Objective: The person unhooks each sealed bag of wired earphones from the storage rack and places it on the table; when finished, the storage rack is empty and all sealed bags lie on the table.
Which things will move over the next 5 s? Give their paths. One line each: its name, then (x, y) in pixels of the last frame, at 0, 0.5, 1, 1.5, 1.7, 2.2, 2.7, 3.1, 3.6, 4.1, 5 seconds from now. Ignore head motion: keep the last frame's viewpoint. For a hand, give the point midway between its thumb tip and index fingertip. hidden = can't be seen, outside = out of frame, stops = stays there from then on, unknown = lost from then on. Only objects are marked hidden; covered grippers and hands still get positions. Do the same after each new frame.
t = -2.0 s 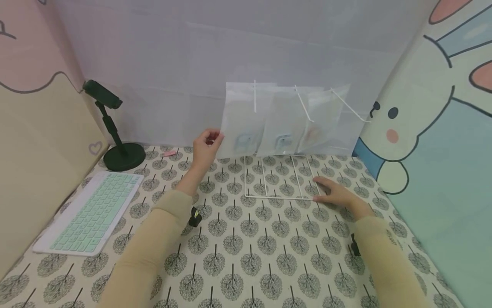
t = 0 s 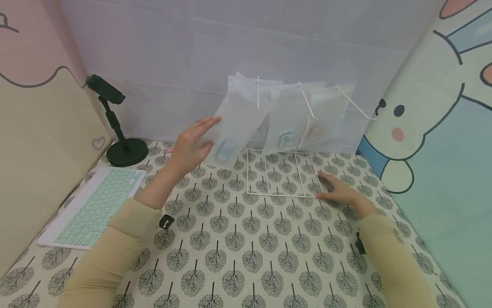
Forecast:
frosted bag of earphones in light blue case: (237, 123) (234, 131) (230, 139) (228, 144) (229, 143) (229, 145) (227, 147) (211, 153) (187, 164) (175, 183) (168, 187)
left hand: (215, 131) (209, 135) (202, 144) (198, 153) (199, 154) (200, 157) (197, 157) (183, 163) (163, 168) (155, 180) (145, 185)

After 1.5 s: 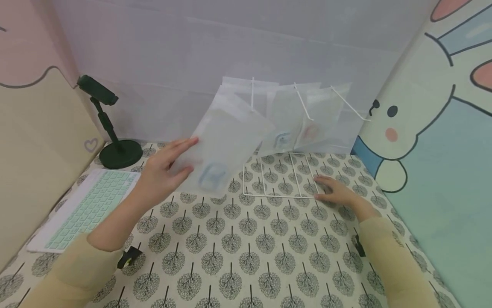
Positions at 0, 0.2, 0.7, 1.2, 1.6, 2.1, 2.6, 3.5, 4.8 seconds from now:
frosted bag of earphones in light blue case: (224, 145) (226, 145) (225, 147) (224, 148) (207, 155) (182, 166) (170, 185) (163, 189) (165, 191)
left hand: (194, 155) (195, 156) (196, 159) (193, 159) (178, 165) (158, 170) (150, 182) (139, 188) (143, 197)

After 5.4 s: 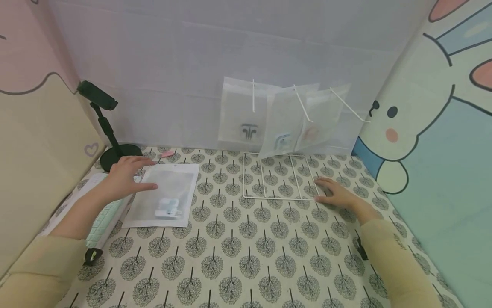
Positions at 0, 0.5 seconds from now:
left hand: (155, 175) (192, 141)

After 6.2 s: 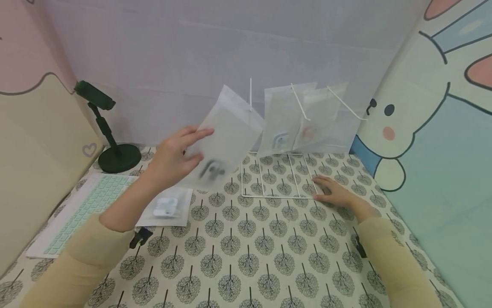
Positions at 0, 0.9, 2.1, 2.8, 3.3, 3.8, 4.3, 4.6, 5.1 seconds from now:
frosted bag of dark earphones: (223, 141) (211, 150) (170, 236) (156, 247) (147, 262) (142, 270) stops
left hand: (206, 143) (191, 156) (156, 224) (142, 239) (130, 256) (120, 270) (117, 278) stops

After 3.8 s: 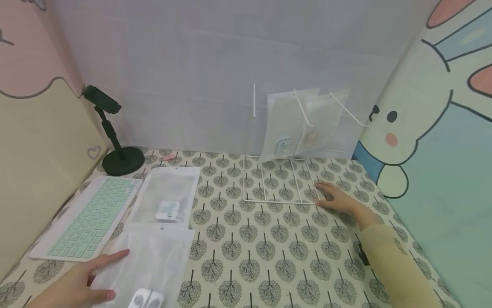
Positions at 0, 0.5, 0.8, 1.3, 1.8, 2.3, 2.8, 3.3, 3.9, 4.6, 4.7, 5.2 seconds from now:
frosted bag of dark earphones: (143, 273) (142, 276) (142, 274) (143, 274) (131, 265) stops
left hand: (121, 273) (118, 280) (118, 278) (118, 280) (129, 243) (178, 195) (228, 163) (264, 143) (276, 140) (265, 141) (264, 141) (257, 135)

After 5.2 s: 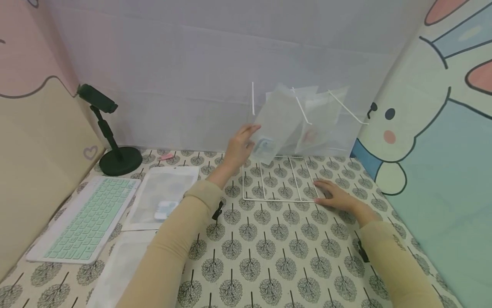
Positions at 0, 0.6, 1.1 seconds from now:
left hand: (256, 133) (246, 133) (242, 134)

